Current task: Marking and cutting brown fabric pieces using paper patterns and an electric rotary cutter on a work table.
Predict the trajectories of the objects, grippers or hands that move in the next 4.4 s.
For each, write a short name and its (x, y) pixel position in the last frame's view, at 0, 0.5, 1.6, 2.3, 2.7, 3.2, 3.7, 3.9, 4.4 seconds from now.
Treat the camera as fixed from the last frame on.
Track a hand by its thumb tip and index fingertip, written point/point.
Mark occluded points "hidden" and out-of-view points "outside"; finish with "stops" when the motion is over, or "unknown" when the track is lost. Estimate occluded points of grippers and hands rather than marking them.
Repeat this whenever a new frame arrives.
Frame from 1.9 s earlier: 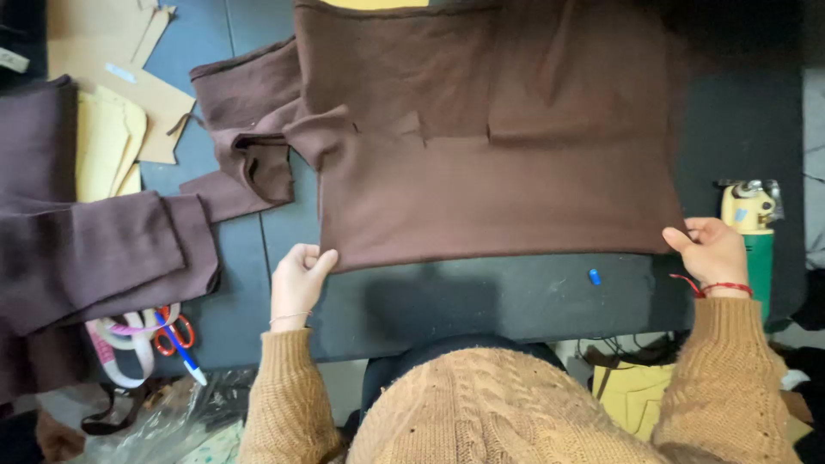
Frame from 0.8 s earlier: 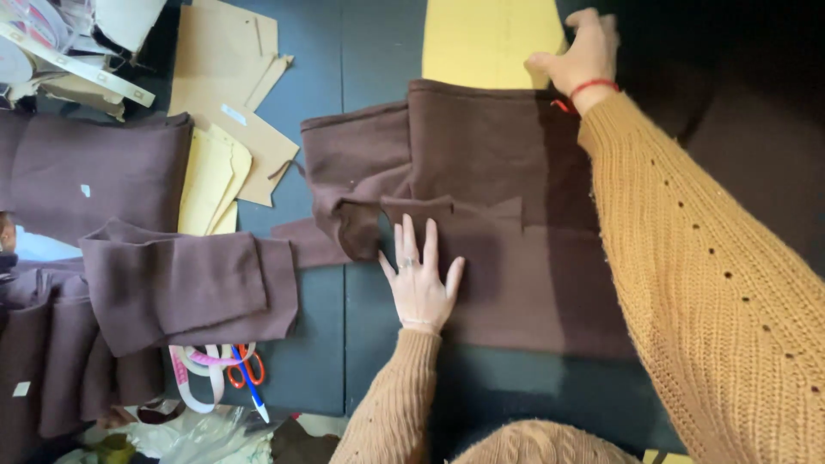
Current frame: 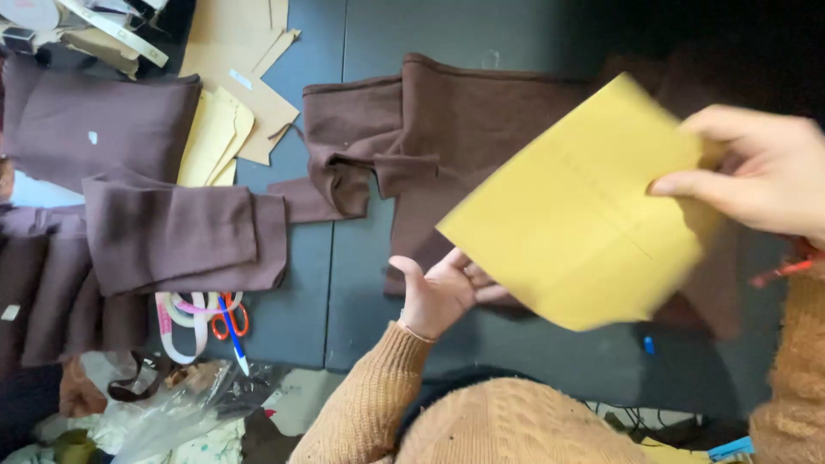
yellow paper trouser pattern: (586, 213) (603, 289) (626, 345) (570, 270) (585, 267) stops
left hand: (392, 263)/(484, 237) (463, 269)/(467, 255) (495, 292)/(490, 257) (411, 271)/(407, 269) (416, 274)/(413, 262) (412, 272)/(399, 269) stops
right hand: (663, 194)/(663, 159) (635, 261)/(620, 265) (677, 283)/(680, 271) (714, 301)/(734, 293) (716, 280)/(732, 272) (723, 269)/(735, 267) (719, 275)/(726, 273) stops

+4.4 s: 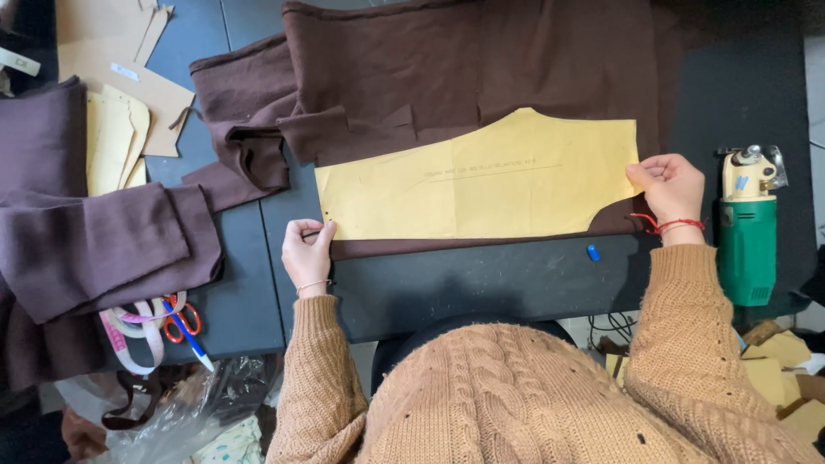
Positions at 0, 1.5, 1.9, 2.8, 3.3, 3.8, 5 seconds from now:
large brown fabric piece: (470, 97) (464, 111) (462, 117) (452, 138) (450, 154) (466, 135) (471, 92)
yellow paper trouser pattern: (481, 180) (182, 352) (189, 339) stops
left hand: (330, 225)/(320, 229) (41, 372)/(32, 367) (191, 184)/(167, 171) (74, 215)/(46, 180) (213, 315)/(224, 297) (213, 243)/(207, 246) (284, 161)/(287, 152)
right hand: (633, 170)/(642, 166) (596, 3)/outside unknown

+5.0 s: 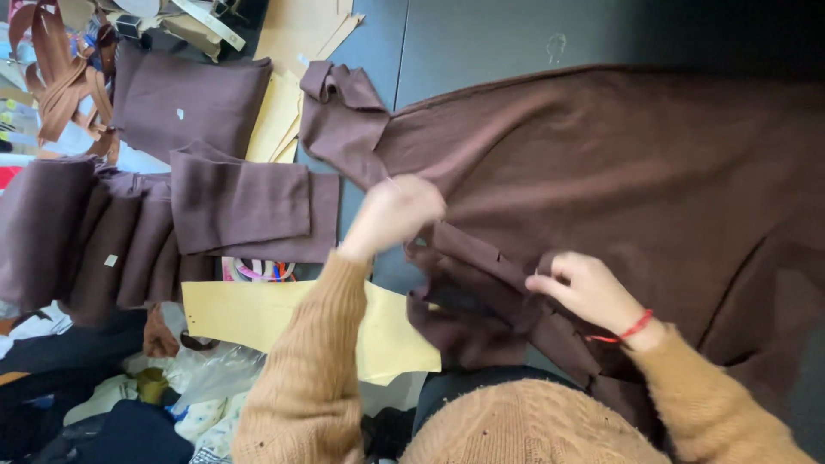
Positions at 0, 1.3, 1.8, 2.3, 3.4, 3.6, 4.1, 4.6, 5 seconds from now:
large brown fabric piece: (612, 206) (629, 253) (648, 226) (601, 237) (606, 243) (615, 249) (618, 246) (614, 233) (569, 236)
left hand: (435, 215)/(437, 207) (567, 181)/(592, 181) (444, 111)/(469, 99) (528, 87)/(521, 74) (542, 128)/(553, 102) (556, 168)/(559, 118) (550, 275)/(560, 258) (549, 287)/(560, 277) (360, 129)/(368, 129)
right hand: (525, 285)/(546, 282) (695, 200)/(728, 179) outside outside (812, 189)/outside (808, 212)/outside (815, 221)/(816, 225) (780, 193)/(782, 186) (615, 265)/(612, 230)

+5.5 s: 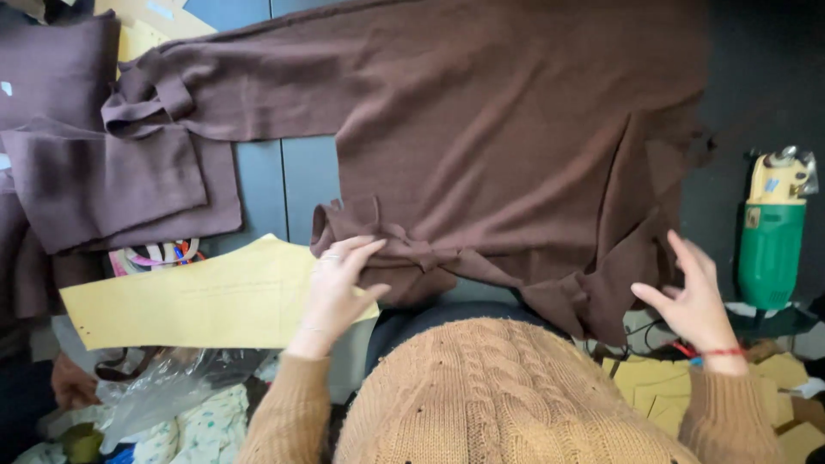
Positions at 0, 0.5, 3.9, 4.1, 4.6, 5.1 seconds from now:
large brown fabric piece: (503, 148) (502, 155) (483, 112) (488, 114) (474, 125) (479, 131)
left hand: (383, 289)/(378, 243) (380, 286)/(377, 284) (295, 100)/(295, 99) (355, 202)/(344, 188) (353, 222)/(350, 222) (366, 247)/(360, 249)
right hand: (638, 290)/(669, 238) (690, 275)/(691, 269) (790, 4)/outside (729, 135)/(737, 120) (718, 172)/(726, 163) (739, 158)/(747, 147)

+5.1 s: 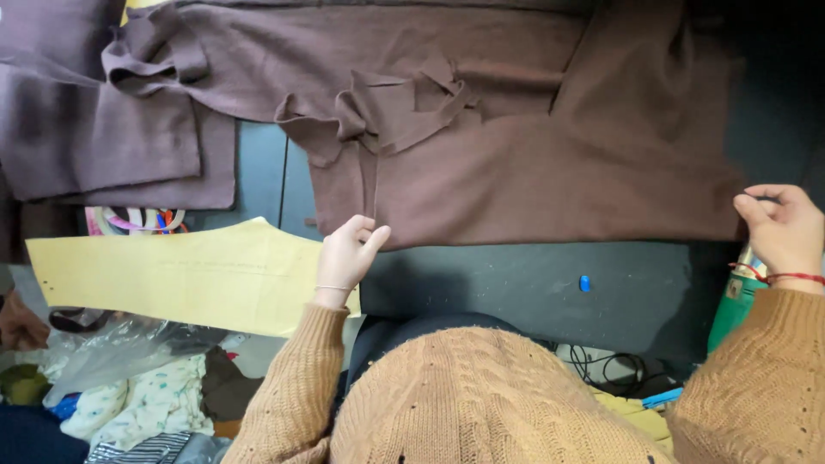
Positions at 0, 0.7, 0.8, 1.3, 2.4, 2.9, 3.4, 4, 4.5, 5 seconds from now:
large brown fabric piece: (509, 135) (501, 158) (491, 163) (504, 152) (470, 143) (461, 134) (550, 160) stops
yellow paper trouser pattern: (193, 277) (193, 277) (193, 277) (193, 277) (193, 277) (193, 277) (193, 277) (219, 265) (409, 192) (517, 204)
small blue pen cap: (584, 282) (584, 282) (584, 282) (584, 282) (584, 282) (584, 282) (584, 282) (602, 252) (592, 255) hidden
left hand: (381, 232)/(373, 234) (356, 269)/(344, 263) (347, 269)/(337, 261) (389, 154)/(345, 101) (338, 163)/(340, 142) (355, 133)/(329, 102) (457, 228)/(441, 183) (280, 318)/(291, 279) (441, 244)/(459, 224) (468, 246)/(477, 226)
right hand: (749, 201)/(758, 191) (724, 257)/(734, 244) (695, 274)/(696, 261) (696, 122)/(720, 108) (738, 106)/(755, 102) (729, 80)/(757, 60) (558, 202)/(566, 168) (600, 267)/(616, 254) (586, 263)/(588, 251) (671, 228)/(654, 225)

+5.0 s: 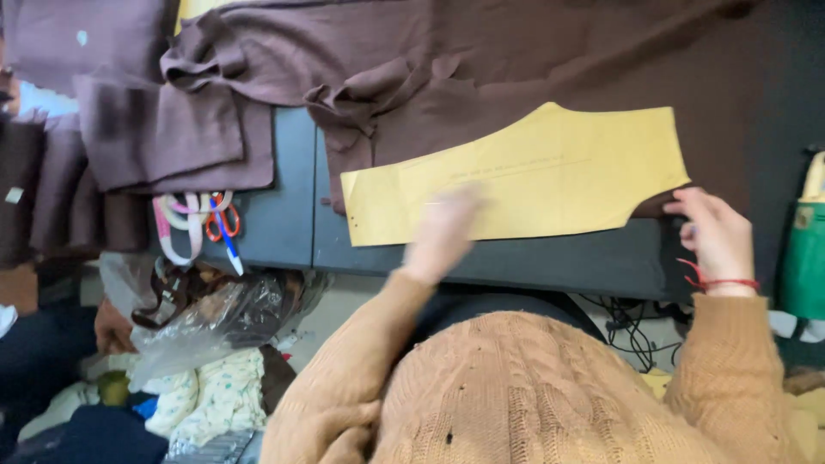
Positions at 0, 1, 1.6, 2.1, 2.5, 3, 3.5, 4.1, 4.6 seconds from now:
large brown fabric piece: (516, 77) (516, 77) (516, 77) (452, 80) (470, 80) (521, 77) (508, 73) (490, 90) (503, 85)
yellow paper trouser pattern: (522, 178) (536, 156) (537, 166) (548, 168) (555, 169) (545, 170) (546, 165) (538, 172) (538, 172)
left hand: (475, 224)/(483, 204) (377, 187)/(367, 184) (357, 196)/(356, 174) (298, 149)/(297, 131) (376, 131)/(368, 137) (383, 134)/(376, 139) (364, 137)/(360, 138) (367, 216)/(364, 215) (347, 224)/(353, 226)
right hand: (695, 195)/(677, 195) (696, 174)/(707, 163) (702, 177)/(704, 178) (704, 173)/(711, 176) (720, 173)/(721, 178) (720, 129)/(740, 123) (748, 115)/(758, 113) (723, 196)/(732, 201) (753, 218)/(758, 215)

